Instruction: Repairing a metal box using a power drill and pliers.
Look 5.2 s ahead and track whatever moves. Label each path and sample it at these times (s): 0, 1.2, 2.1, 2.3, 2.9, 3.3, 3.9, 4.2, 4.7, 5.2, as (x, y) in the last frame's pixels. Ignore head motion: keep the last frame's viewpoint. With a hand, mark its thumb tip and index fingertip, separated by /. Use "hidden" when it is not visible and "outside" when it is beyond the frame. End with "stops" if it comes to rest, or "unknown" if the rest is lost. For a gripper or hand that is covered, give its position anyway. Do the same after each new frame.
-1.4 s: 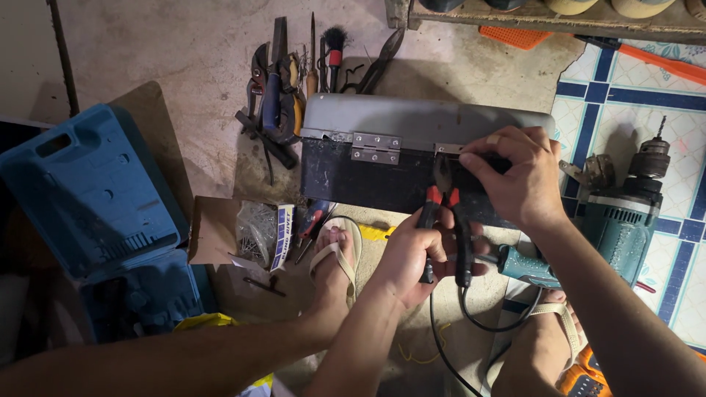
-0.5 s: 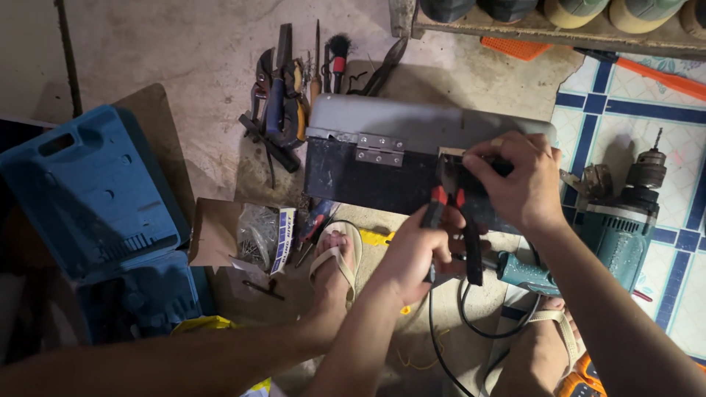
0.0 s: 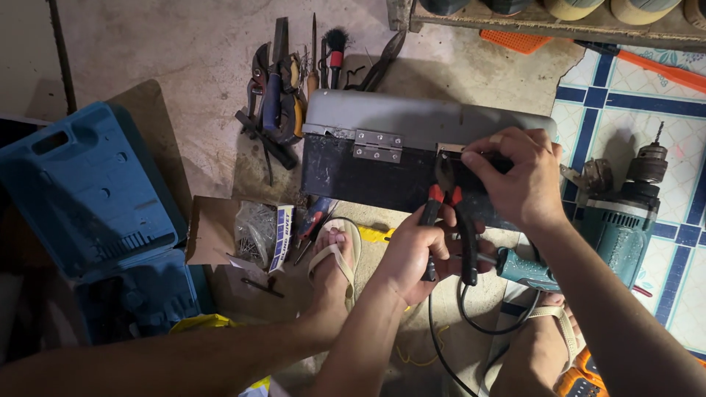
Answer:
red and black handled pliers: (446, 207) (425, 274) (411, 217) (410, 219) (417, 230) (413, 235) (372, 180) (389, 179) (356, 190) (382, 173)
left hand: (442, 249)/(449, 218) (417, 302)/(415, 273) (413, 256)/(421, 237) (417, 251)/(419, 237) (411, 266)/(421, 241) (412, 274)/(420, 255) (366, 202)/(361, 178) (382, 197)/(376, 173) (360, 228)/(354, 198) (369, 189)/(366, 165)
right hand: (468, 160)/(471, 153) (470, 150)/(478, 146) (453, 181)/(463, 159) (452, 184)/(464, 161) (458, 184)/(463, 165) (455, 183)/(460, 165) (445, 182)/(455, 169) stops

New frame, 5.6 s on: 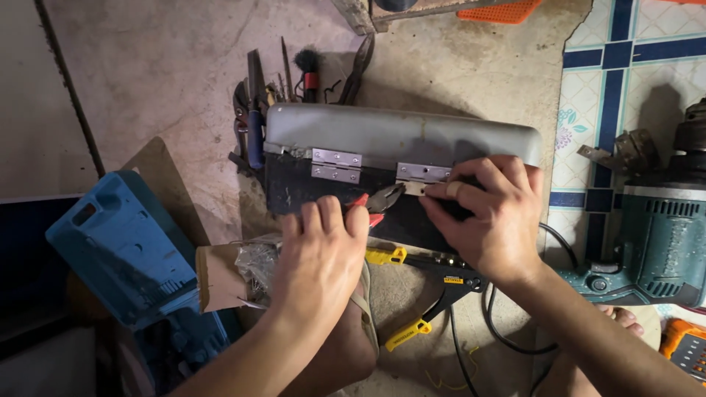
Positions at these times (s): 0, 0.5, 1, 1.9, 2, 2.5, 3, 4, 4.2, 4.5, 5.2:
red and black handled pliers: (360, 215) (367, 219) (355, 223) (352, 223) (344, 216) (370, 221) (373, 220) (396, 315) (380, 313) (360, 238) (356, 234)
grey and black hinged toolbox: (400, 176) (399, 179) (397, 178) (399, 180) (397, 179) (394, 181) (397, 178) (368, 190) (358, 191) stops
left hand: (354, 225)/(343, 223) (349, 255)/(349, 239) (337, 254)/(337, 222) (346, 259)/(354, 243) (338, 256)/(353, 223) (366, 265)/(354, 231) (375, 262)/(361, 227) (390, 372)/(395, 334) (381, 346)/(378, 312) (371, 279)/(342, 240) (371, 270)/(350, 240)
right hand: (426, 201)/(435, 190) (428, 203)/(436, 193) (425, 201)/(433, 191) (431, 189)/(440, 179) (428, 189)/(437, 179) (428, 180)/(434, 175) (427, 179)/(436, 176) (394, 190)/(409, 182) (394, 190)/(400, 183) (389, 197)/(399, 191) (390, 190)/(396, 185)

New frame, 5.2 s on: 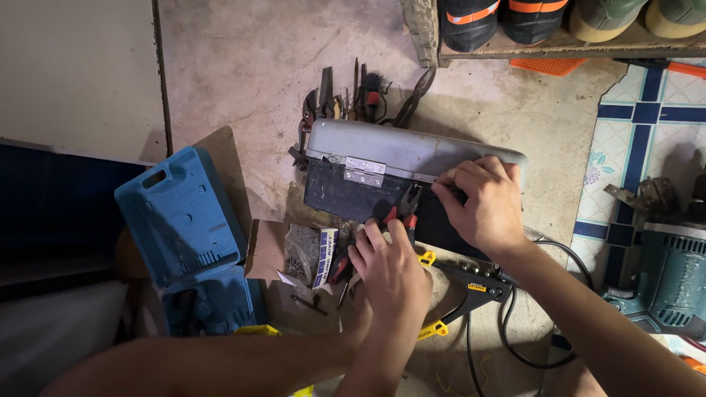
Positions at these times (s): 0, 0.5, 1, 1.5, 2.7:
red and black handled pliers: (399, 224) (413, 228) (398, 238) (399, 224) (421, 307)
left hand: (407, 259)/(394, 228) (416, 261)/(405, 231) (401, 276)/(396, 235) (402, 259)/(390, 226) (411, 298)/(413, 289)

